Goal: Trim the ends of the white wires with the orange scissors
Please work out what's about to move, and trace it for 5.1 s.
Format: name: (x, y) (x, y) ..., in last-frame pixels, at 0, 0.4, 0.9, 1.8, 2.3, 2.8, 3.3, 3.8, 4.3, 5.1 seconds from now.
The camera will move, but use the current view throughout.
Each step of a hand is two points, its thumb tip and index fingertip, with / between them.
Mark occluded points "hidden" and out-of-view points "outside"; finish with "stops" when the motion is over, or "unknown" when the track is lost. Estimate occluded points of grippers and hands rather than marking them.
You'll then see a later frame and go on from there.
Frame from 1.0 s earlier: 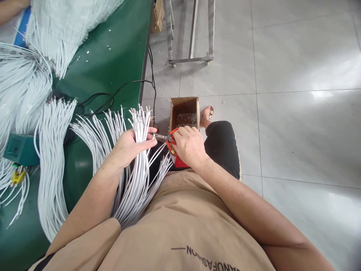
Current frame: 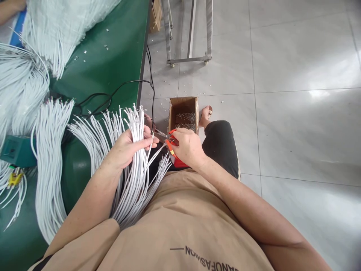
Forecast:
orange scissors: (169, 139) (169, 139) (170, 140) (161, 135) (168, 141) (165, 144) (164, 144) (171, 134) (174, 139) (172, 133)
left hand: (155, 139)/(151, 133) (156, 139)/(156, 130) (156, 139)/(154, 134) (156, 145)/(157, 127) (154, 143)/(150, 135) (156, 141)/(148, 136) (156, 141)/(149, 138) (157, 141)/(148, 137) (159, 143)/(150, 137) (154, 141)/(156, 135)
right hand: (169, 140)/(174, 145) (170, 139)/(176, 142) (171, 143)/(178, 146) (158, 133)/(163, 140) (158, 140)/(160, 142) (161, 144)/(168, 149) (163, 144)/(169, 149) (159, 137)/(154, 136) (157, 138)/(163, 142) (161, 130)/(160, 131)

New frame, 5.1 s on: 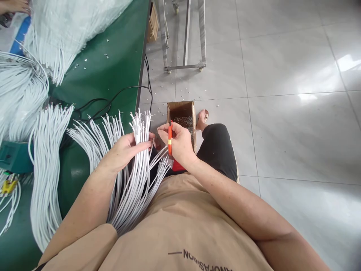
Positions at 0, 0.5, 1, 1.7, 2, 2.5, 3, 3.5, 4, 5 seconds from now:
orange scissors: (170, 135) (164, 137) (164, 141) (166, 142) (166, 142) (171, 131) (172, 134) (173, 136) stops
left hand: (152, 143)/(154, 137) (152, 139)/(149, 138) (154, 137)/(147, 135) (154, 139)/(149, 136) (154, 138)/(148, 137) (157, 140)/(149, 139) (158, 141)/(149, 140) (158, 141)/(150, 139) (151, 144)/(152, 128) (155, 144)/(150, 140)
right hand: (160, 132)/(159, 134) (156, 135)/(155, 137) (163, 142)/(168, 147) (166, 144)/(172, 148) (165, 143)/(171, 148) (157, 133)/(155, 135) (156, 134)/(163, 140) (160, 132)/(161, 136) unknown

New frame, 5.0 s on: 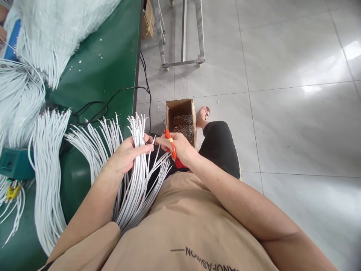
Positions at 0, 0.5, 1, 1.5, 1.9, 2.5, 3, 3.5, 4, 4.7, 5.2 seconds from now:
orange scissors: (170, 141) (167, 147) (164, 148) (171, 146) (172, 138) (169, 142) (168, 145) (168, 145) (168, 142) (170, 140) (165, 145)
left hand: (153, 147)/(149, 142) (154, 144)/(145, 141) (155, 145)/(148, 143) (155, 144)/(147, 141) (157, 146)/(147, 141) (155, 144)/(153, 134) (155, 144)/(152, 134) (155, 144)/(152, 135) (155, 146)/(152, 133) (153, 148)/(147, 140) (152, 145)/(146, 138)
right hand: (154, 143)/(161, 147) (162, 146)/(170, 152) (163, 148)/(170, 152) (162, 144)/(167, 148) (158, 140)/(158, 143) (166, 141)/(170, 146) (168, 144)/(173, 146) (167, 146)/(173, 149) (159, 138)/(161, 141) (154, 139)/(155, 142) (165, 146)/(170, 150)

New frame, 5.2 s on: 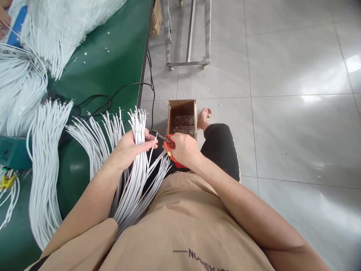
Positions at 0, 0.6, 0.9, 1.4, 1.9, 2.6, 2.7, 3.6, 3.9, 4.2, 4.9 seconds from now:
orange scissors: (168, 144) (169, 146) (170, 145) (171, 146) (176, 139) (173, 139) (176, 135) (165, 136) (165, 137) (166, 137) (178, 129)
left hand: (156, 142)/(149, 135) (157, 144)/(152, 140) (158, 143)/(152, 139) (158, 143)/(152, 137) (159, 144)/(153, 138) (159, 143)/(156, 136) (157, 140)/(157, 134) (154, 132)/(146, 130) (155, 132)/(147, 130) (155, 134)/(147, 131) (157, 136)/(147, 134)
right hand: (168, 144)/(172, 149) (168, 147)/(175, 151) (169, 147)/(176, 152) (169, 146)/(175, 151) (160, 139)/(162, 142) (162, 134)/(162, 137) (165, 129)/(164, 131) (162, 136)/(169, 142) (163, 138)/(171, 143) (165, 139)/(171, 142) (165, 130)/(163, 131)

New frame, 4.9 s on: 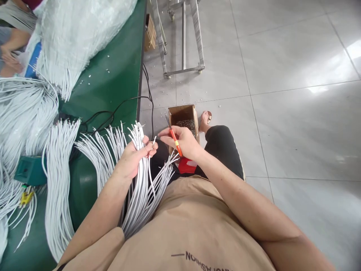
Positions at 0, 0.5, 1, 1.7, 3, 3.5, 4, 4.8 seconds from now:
orange scissors: (174, 137) (172, 139) (175, 139) (164, 131) (163, 145) (170, 138) (166, 138) (167, 147)
left hand: (154, 145)/(146, 144) (157, 148)/(147, 146) (156, 144)/(147, 143) (156, 145)/(155, 139) (152, 142)/(146, 140) (151, 142)/(143, 140) (155, 143)/(147, 141) (155, 147)/(147, 140)
right hand: (161, 139)/(161, 140) (160, 142)/(159, 143) (159, 139)/(163, 144) (155, 129)/(156, 131) (163, 147)/(170, 149) (158, 139)/(158, 141) (154, 141)/(154, 141) (153, 141)/(159, 147)

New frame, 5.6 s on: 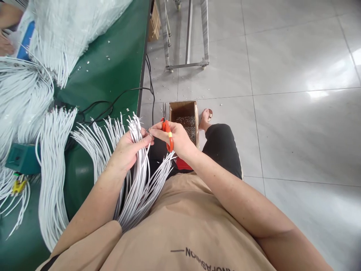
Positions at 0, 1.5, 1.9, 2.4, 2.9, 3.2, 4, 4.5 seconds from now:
left hand: (153, 137)/(146, 136) (155, 138)/(144, 136) (156, 139)/(145, 137) (154, 138)/(144, 134) (153, 137)/(149, 126) (153, 138)/(152, 127) (154, 139)/(151, 127) (152, 138)/(147, 133)
right hand: (151, 130)/(151, 135) (155, 131)/(155, 132) (155, 132)/(160, 136) (154, 126)/(157, 131) (166, 137)/(168, 140) (170, 135)/(172, 139) (154, 129)/(156, 134) (160, 131)/(162, 137)

